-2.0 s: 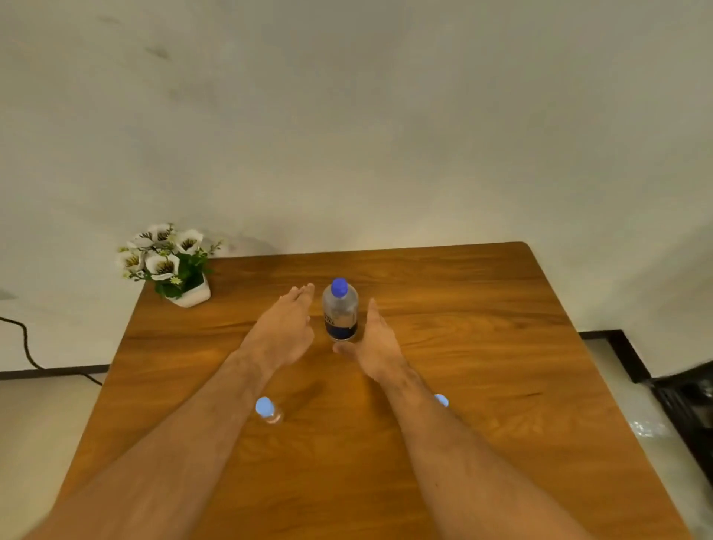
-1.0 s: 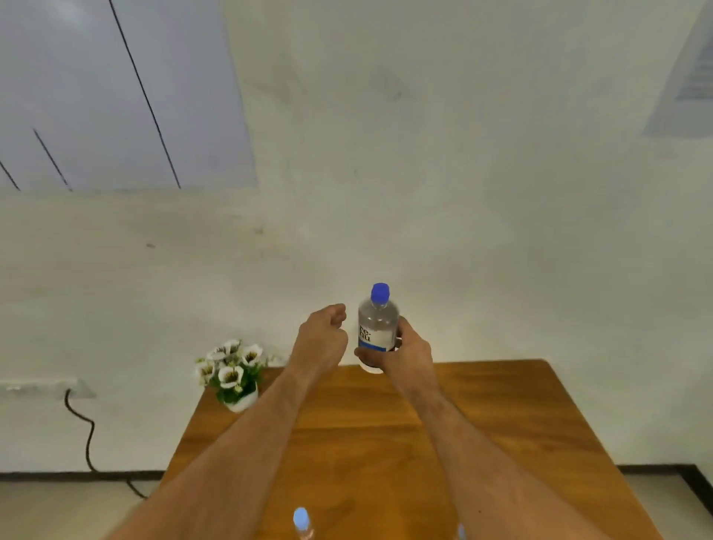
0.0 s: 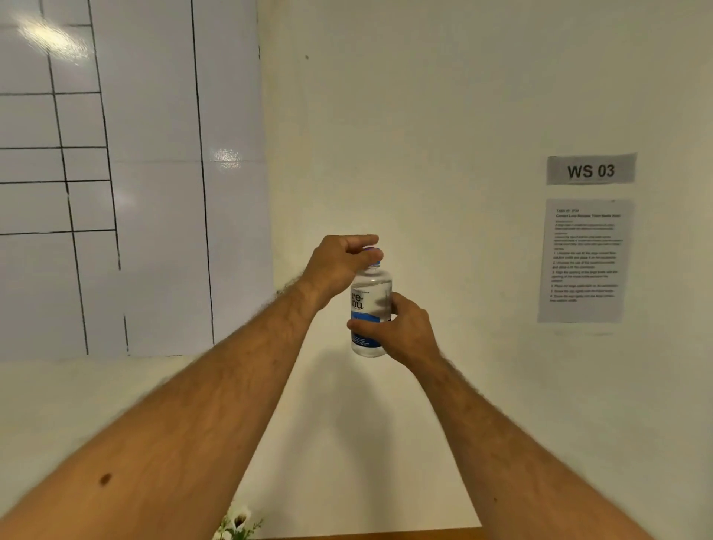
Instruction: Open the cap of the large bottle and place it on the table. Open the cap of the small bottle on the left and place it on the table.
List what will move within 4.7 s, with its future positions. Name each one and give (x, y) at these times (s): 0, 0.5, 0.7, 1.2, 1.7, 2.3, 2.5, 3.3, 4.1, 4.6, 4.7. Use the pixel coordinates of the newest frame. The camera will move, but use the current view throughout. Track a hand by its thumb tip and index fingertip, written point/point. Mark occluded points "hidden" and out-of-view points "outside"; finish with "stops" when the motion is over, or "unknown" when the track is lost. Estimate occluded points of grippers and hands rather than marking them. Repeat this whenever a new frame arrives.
large clear bottle with blue and white label: (370, 312) (369, 313) (371, 312) (370, 316) (363, 386) outside outside outside outside stops
dark blue bottle cap: (372, 255) (369, 256) (374, 256) (355, 249) (321, 350) (303, 537) outside outside stops
left hand: (380, 252)/(379, 241) (379, 253)/(379, 243) (371, 259)/(381, 244) (364, 253)/(360, 247) (326, 355)/(327, 343) outside/(311, 525) outside outside outside outside outside
right hand: (350, 320)/(374, 298) (350, 319)/(377, 293) (353, 319)/(380, 293) (351, 325)/(377, 297) (343, 402)/(368, 370) outside/(369, 520) outside outside outside outside outside

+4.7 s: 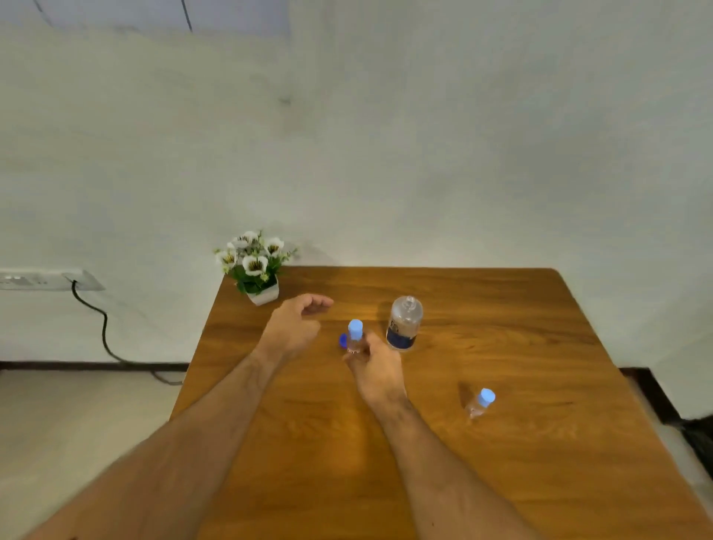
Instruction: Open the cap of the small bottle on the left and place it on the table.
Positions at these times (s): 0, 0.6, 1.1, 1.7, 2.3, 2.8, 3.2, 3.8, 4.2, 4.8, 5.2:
small clear bottle: (355, 345) (397, 86) outside outside outside outside outside (386, 216) (364, 347) (354, 392) (356, 388)
small light blue cap: (355, 328) (406, 32) outside hidden hidden hidden outside (325, 205) (311, 348) (312, 402) (314, 402)
left hand: (309, 327)/(330, 305) (414, 36)/outside outside outside unknown
right hand: (347, 356)/(352, 339) (391, 120)/(389, 101) outside outside outside outside outside (371, 233)/(382, 210) (356, 358)/(358, 336) (350, 403)/(355, 377) (382, 389)/(382, 363)

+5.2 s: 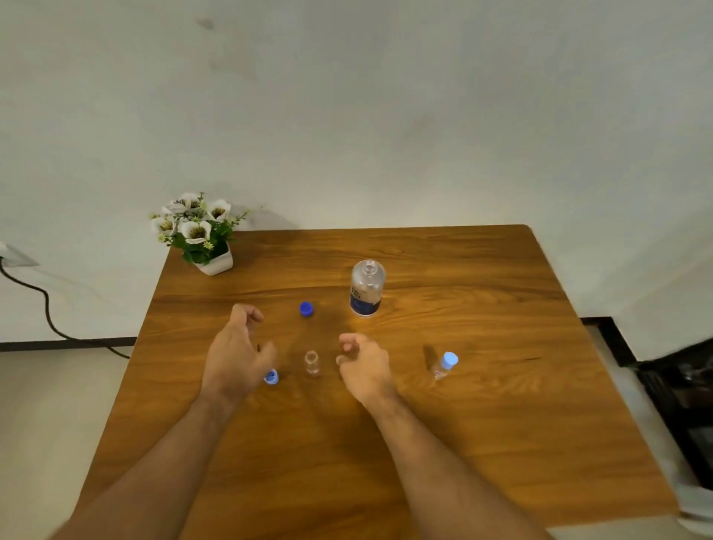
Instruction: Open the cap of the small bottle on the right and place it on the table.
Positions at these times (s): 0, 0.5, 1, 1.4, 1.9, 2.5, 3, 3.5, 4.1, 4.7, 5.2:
small clear bottle: (441, 370) (441, 370) (441, 370) (441, 318) outside outside hidden hidden outside (538, 79) (466, 290)
small light blue cap: (449, 360) (449, 360) (449, 360) (447, 303) outside hidden hidden hidden hidden (478, 63) (429, 297)
left hand: (267, 345)/(262, 318) (373, 314)/(380, 308) (417, 331)/(421, 326) (412, 273)/(429, 274) outside unknown
right hand: (342, 359)/(343, 332) (479, 334)/(453, 305) (437, 389)/(444, 342) (427, 326)/(434, 315) (439, 56)/(435, 30) outside outside outside outside (502, 111)/(521, 89) (451, 301)/(460, 290)

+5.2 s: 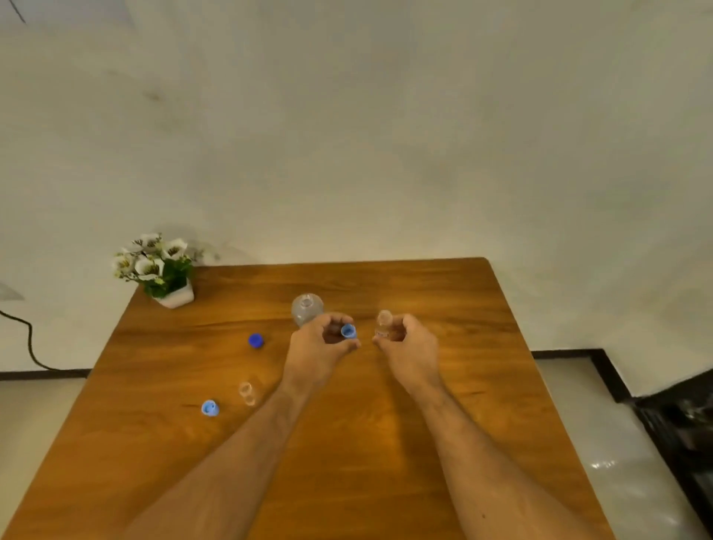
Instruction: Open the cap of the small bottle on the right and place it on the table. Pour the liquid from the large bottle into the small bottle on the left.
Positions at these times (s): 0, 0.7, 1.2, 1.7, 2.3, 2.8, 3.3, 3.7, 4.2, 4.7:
large clear bottle with blue and white label: (309, 313) (309, 313) (309, 313) (309, 313) (305, 319) (300, 246) (295, 137) (294, 134) (300, 153) (305, 151)
small clear bottle: (247, 393) (247, 393) (247, 393) (247, 393) (249, 365) (243, 229) (204, 107) (206, 91) (221, 121) (223, 135)
small clear bottle: (383, 324) (389, 389) (387, 388) (387, 388) (387, 388) (387, 388) hidden hidden hidden hidden
small light blue cap: (349, 331) (360, 393) (359, 395) (359, 395) (359, 395) (359, 395) hidden hidden hidden hidden
left hand: (362, 343)/(354, 321) (370, 399)/(362, 378) (315, 366)/(328, 347) (248, 402)/(238, 350) (259, 365)/(259, 357) (256, 232)/(256, 212) (201, 97)/(227, 93) (235, 73)/(247, 93) (245, 112)/(251, 118) (245, 124)/(255, 134)
right hand: (373, 335)/(383, 324) (382, 402)/(386, 380) (388, 350)/(377, 327) (289, 330)/(333, 289) (286, 324)/(319, 297) (274, 249)/(312, 200) (259, 148)/(282, 73) (253, 146)/(269, 68) (259, 170)/(275, 107) (265, 174)/(274, 105)

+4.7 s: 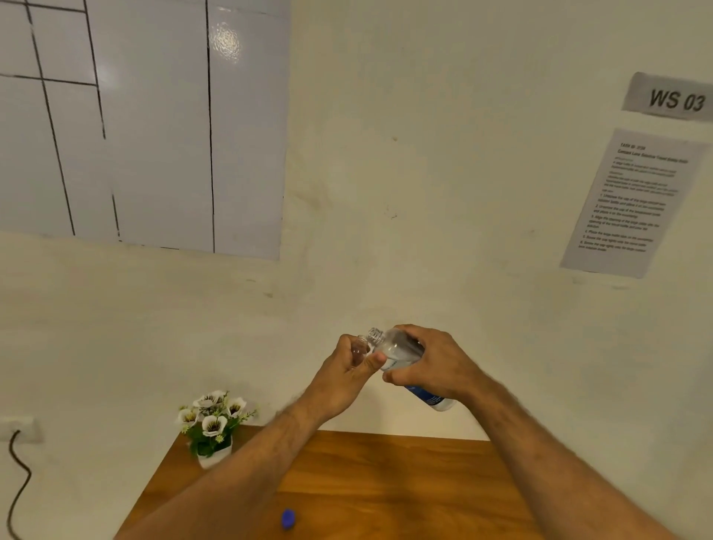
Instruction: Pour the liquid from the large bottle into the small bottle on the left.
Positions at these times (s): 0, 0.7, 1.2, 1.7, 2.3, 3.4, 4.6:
large clear bottle with blue and white label: (412, 367) (419, 364) (420, 366) (421, 369) (418, 371) (417, 378) (419, 390)
small clear bottle: (360, 350) (361, 353) (362, 357) (362, 361) (360, 364) (358, 371) (359, 382)
left hand: (383, 351)/(369, 346) (387, 351)/(371, 351) (386, 356)/(371, 355) (387, 360)/(371, 360) (384, 363)/(369, 363) (382, 369)/(368, 367) (383, 381)/(369, 378)
right hand: (384, 376)/(386, 333) (392, 373)/(391, 330) (392, 378)/(391, 333) (393, 384)/(392, 338) (392, 387)/(391, 341) (391, 394)/(390, 348) (392, 406)/(390, 358)

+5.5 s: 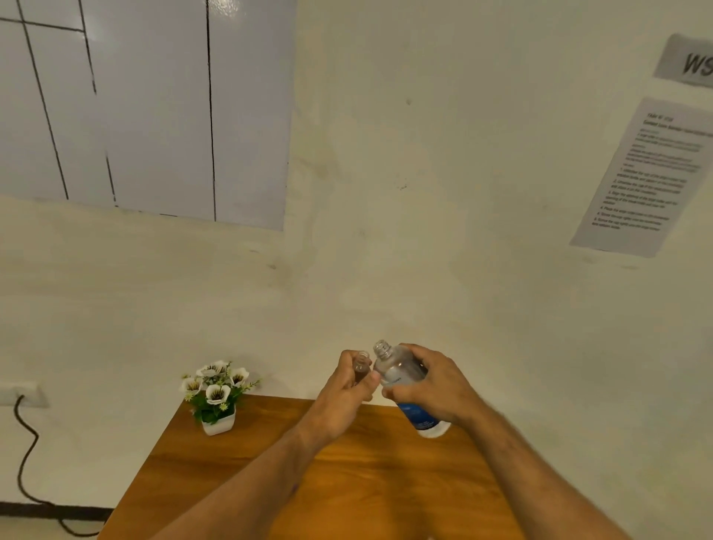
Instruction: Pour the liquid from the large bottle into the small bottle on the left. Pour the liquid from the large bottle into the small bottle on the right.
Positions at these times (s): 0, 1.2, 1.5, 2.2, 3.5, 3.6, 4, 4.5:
large clear bottle with blue and white label: (411, 390) (338, 496) (335, 501) (340, 495) (473, 482) (475, 481) (460, 436) (428, 388)
small clear bottle: (361, 365) (278, 534) outside outside stops
small clear bottle: hidden outside outside outside (436, 538) (438, 529) (424, 429) (382, 379)
left hand: (381, 368)/(376, 365) outside/(290, 519) outside/(284, 523) outside/(267, 487) outside outside/(432, 528) (420, 438)/(422, 431) (404, 376)/(379, 360)
right hand: (383, 393)/(387, 358) (318, 501)/(350, 460) (314, 510)/(343, 469) (322, 500)/(352, 460) (457, 484)/(476, 452) (458, 482)/(476, 450) (443, 438)/(463, 400) (401, 395)/(409, 347)

